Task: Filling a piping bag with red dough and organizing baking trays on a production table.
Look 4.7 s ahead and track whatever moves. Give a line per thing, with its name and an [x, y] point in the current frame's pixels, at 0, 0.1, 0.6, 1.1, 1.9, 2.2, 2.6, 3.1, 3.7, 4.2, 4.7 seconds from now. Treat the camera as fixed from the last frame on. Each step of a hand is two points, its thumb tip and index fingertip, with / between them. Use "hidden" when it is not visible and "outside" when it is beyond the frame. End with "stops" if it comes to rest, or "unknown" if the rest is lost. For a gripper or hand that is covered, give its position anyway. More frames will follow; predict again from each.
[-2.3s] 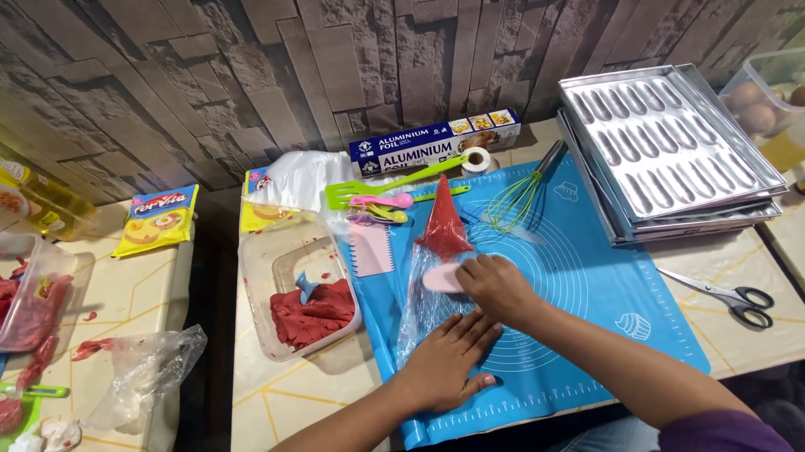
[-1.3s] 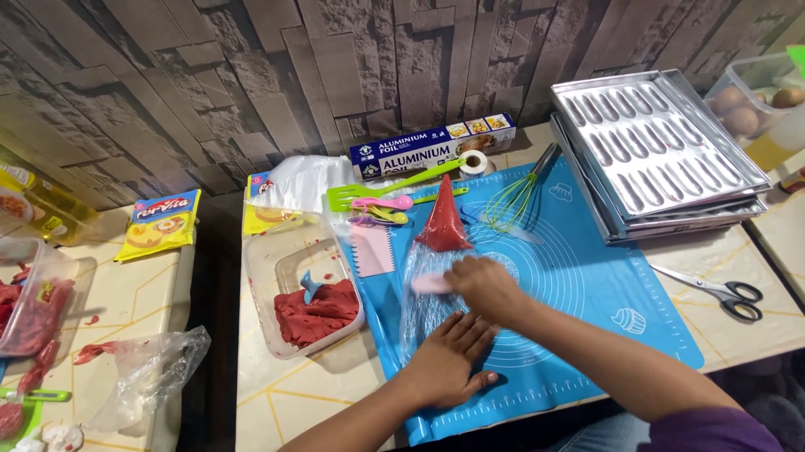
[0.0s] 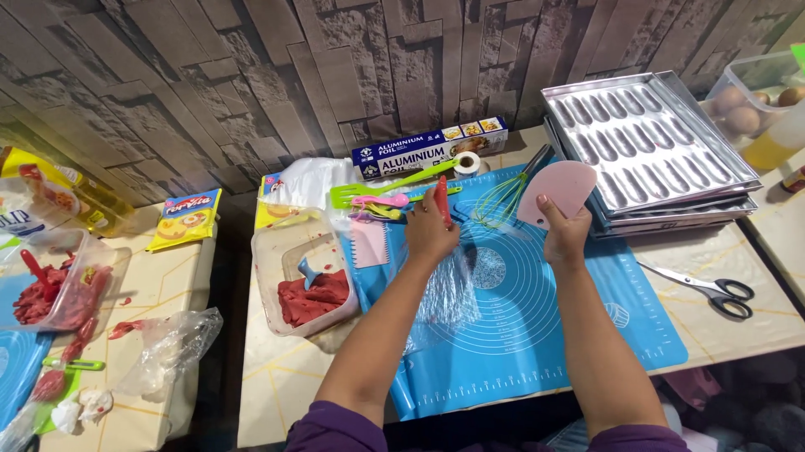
piping bag with red dough: [439, 216] [435, 213] [436, 248] [430, 245] [428, 243] [427, 243] [427, 237] stops
pink rounded dough scraper: [558, 193] [561, 193] [557, 194] [549, 196] [472, 247] [427, 293] [418, 273] [400, 287] [409, 291] [389, 266] [425, 265]
left hand: [453, 225]/[428, 189] [448, 217]/[424, 191] [431, 231]/[437, 201] [422, 219]/[436, 191] [460, 345]/[462, 299] [459, 357]/[465, 315] [458, 357]/[466, 313] [451, 367]/[462, 327] stops
right hand: [537, 194]/[551, 187] [541, 193]/[556, 185] [538, 196]/[551, 189] [531, 198]/[542, 193] [459, 246]/[455, 245] [450, 292]/[440, 289] [434, 281]/[425, 264] [418, 285]/[412, 281] [423, 284]/[420, 280] [411, 263]/[408, 263] [441, 271]/[436, 261]

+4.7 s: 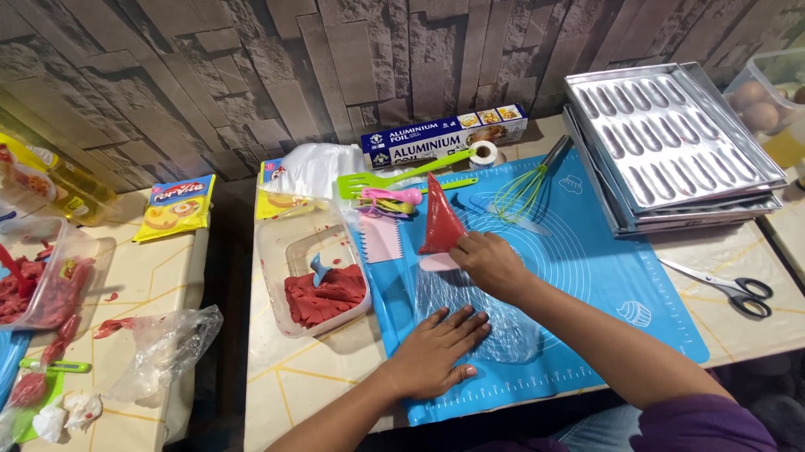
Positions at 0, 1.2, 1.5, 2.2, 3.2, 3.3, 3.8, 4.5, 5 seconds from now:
piping bag with red dough: [441, 229] [440, 228] [440, 228] [440, 228] [439, 236] [440, 238] [433, 236] [470, 252] [488, 255]
pink rounded dough scraper: [441, 261] [481, 245] [521, 222] [589, 229] stops
left hand: [478, 370]/[490, 325] [479, 371]/[491, 327] [465, 347]/[480, 332] [403, 282]/[398, 255] [437, 251]/[443, 261] [439, 250]/[444, 263] [433, 255]/[433, 261] [471, 293]/[469, 305] [473, 275]/[472, 304]
right hand: [458, 267]/[453, 256] [495, 251]/[495, 241] [517, 240]/[532, 202] [488, 239]/[487, 220] [452, 266]/[451, 270] [444, 271]/[441, 275] [453, 245]/[452, 244] [455, 269]/[454, 237] [482, 268]/[468, 233]

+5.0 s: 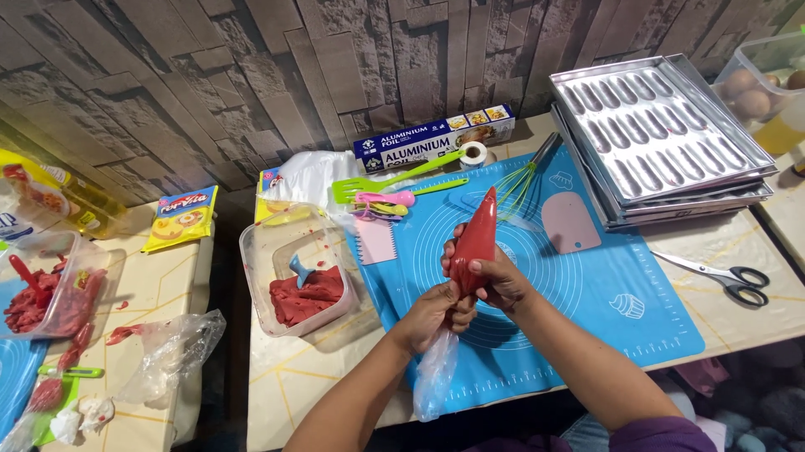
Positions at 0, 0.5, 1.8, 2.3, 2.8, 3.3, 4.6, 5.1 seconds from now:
piping bag with red dough: [473, 252] [477, 255] [468, 248] [483, 256] [459, 244] [472, 266] [428, 252] [448, 241]
metal tray with oval molds: [659, 129] [659, 129] [659, 129] [659, 129] [659, 129] [659, 129] [662, 130] [620, 141]
left hand: [458, 272]/[459, 300] [467, 289]/[462, 303] [446, 268]/[449, 290] [456, 273]/[462, 297] [434, 263]/[437, 280] [459, 283]/[465, 304] [431, 262]/[409, 241] [426, 269]/[432, 239]
right hand: [467, 265]/[454, 231] [496, 266]/[459, 224] [488, 251]/[461, 213] [474, 255]/[473, 244] [459, 255]/[451, 220] [457, 271]/[452, 253] [697, 190]/[685, 182] [637, 222]/[628, 231]

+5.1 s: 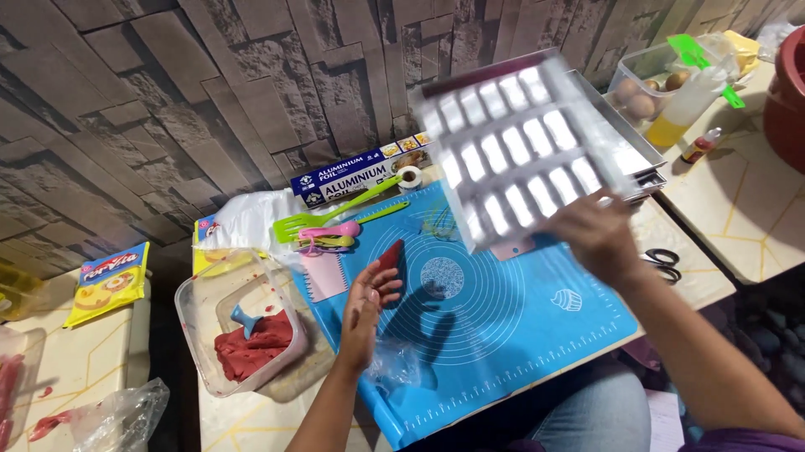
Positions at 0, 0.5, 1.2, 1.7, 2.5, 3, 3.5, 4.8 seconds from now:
metal tray with oval molds: [522, 151] [410, 261] [419, 270] [417, 271] [418, 272] [421, 273] [362, 243] [353, 240]
nested flat metal baking trays: [613, 138] [613, 138] [568, 137] [572, 122] [579, 115] [578, 121] [586, 130] [488, 354]
left hand: [369, 293]/[374, 262] [368, 294]/[356, 277] [375, 288]/[361, 266] [376, 288]/[354, 267] [377, 288]/[358, 265] [373, 288]/[356, 267] [315, 282]/[333, 275] [308, 279]/[336, 272]
right hand: [553, 220]/[548, 229] [491, 292]/[489, 277] [611, 179]/[596, 180] [627, 151]/[603, 152] [622, 147]/[612, 128] [617, 163]/[599, 141] [626, 174]/[612, 154] [560, 418]/[547, 385]

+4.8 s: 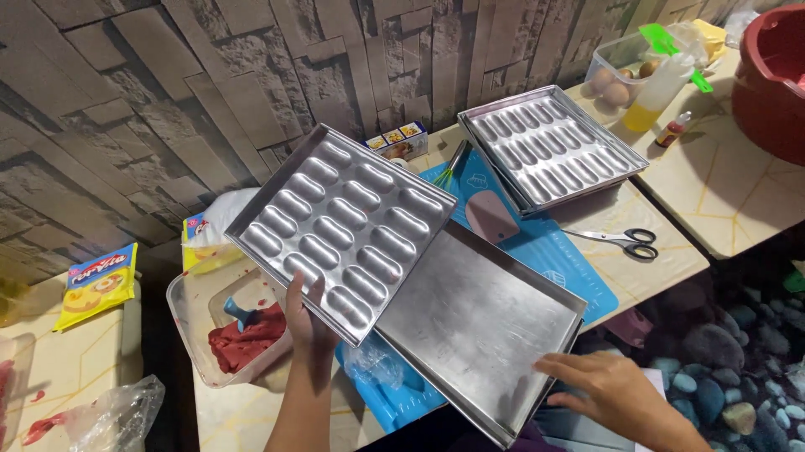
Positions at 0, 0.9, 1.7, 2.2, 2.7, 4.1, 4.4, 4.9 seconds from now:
metal tray with oval molds: [342, 231] [398, 251] hidden hidden hidden hidden hidden hidden
metal tray with oval molds: [553, 148] [511, 131] [376, 246] [357, 245] [350, 232] [409, 246] [483, 235] [556, 159]
nested flat metal baking trays: hidden [537, 145] [537, 145] [537, 145] [537, 145] [549, 131] [589, 93] [646, 100]
left hand: [300, 272]/[327, 265] [333, 271]/[339, 269] [349, 278]/[355, 277] [332, 262]/[352, 266] [326, 254]/[338, 262] [351, 270]/[353, 271] [410, 240]/[423, 240] [512, 170]/[503, 172]
right hand: [548, 394]/[536, 363] [534, 214]/[527, 214] [417, 336]/[403, 323] [430, 293]/[427, 289] [484, 256]/[487, 231] [569, 162]/[574, 167] [623, 142]/[629, 149] [684, 162]/[690, 174]

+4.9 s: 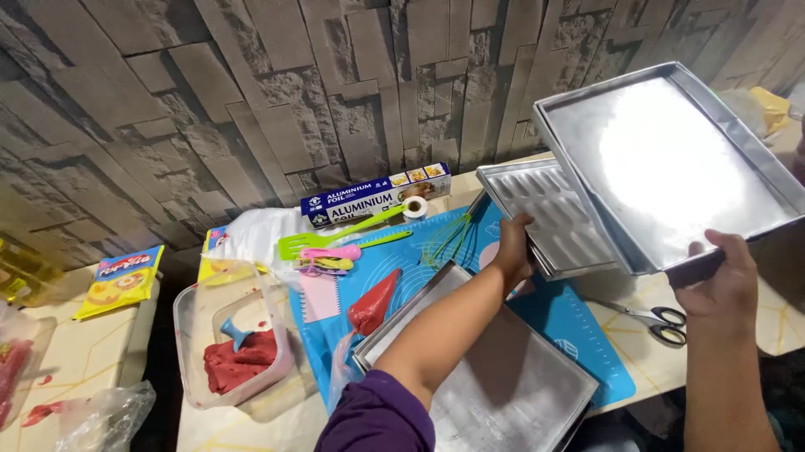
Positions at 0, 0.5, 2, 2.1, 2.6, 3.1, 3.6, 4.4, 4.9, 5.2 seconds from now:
piping bag with red dough: [372, 306] [372, 306] [372, 306] [372, 306] [372, 306] [372, 306] [372, 306] [372, 306] [372, 306] [378, 283]
metal tray with oval molds: [562, 217] [527, 234] hidden hidden hidden hidden hidden hidden hidden hidden
nested flat metal baking trays: [484, 370] [484, 370] [484, 370] [484, 370] [484, 370] [484, 370] [484, 370] [484, 370] [459, 369] [457, 368]
nested flat metal baking trays: [673, 166] [592, 185] [563, 176] stops
left hand: [529, 217]/[521, 217] [499, 191]/[478, 200] [351, 333]/[354, 305] [345, 336]/[352, 311] [341, 374]/[352, 352] [319, 413]/[324, 388] [324, 415]/[323, 385] [303, 415]/[306, 386] [334, 354]/[334, 328] [386, 300]/[376, 268]
right hand: [711, 234]/[717, 247] [617, 224]/[620, 232] [546, 255]/[589, 237] [554, 260]/[584, 238] [550, 291]/[541, 282] [595, 351]/[597, 342] [647, 380]/[645, 365] [622, 342]/[613, 333] [498, 318]/[509, 303] [504, 322]/[504, 310]

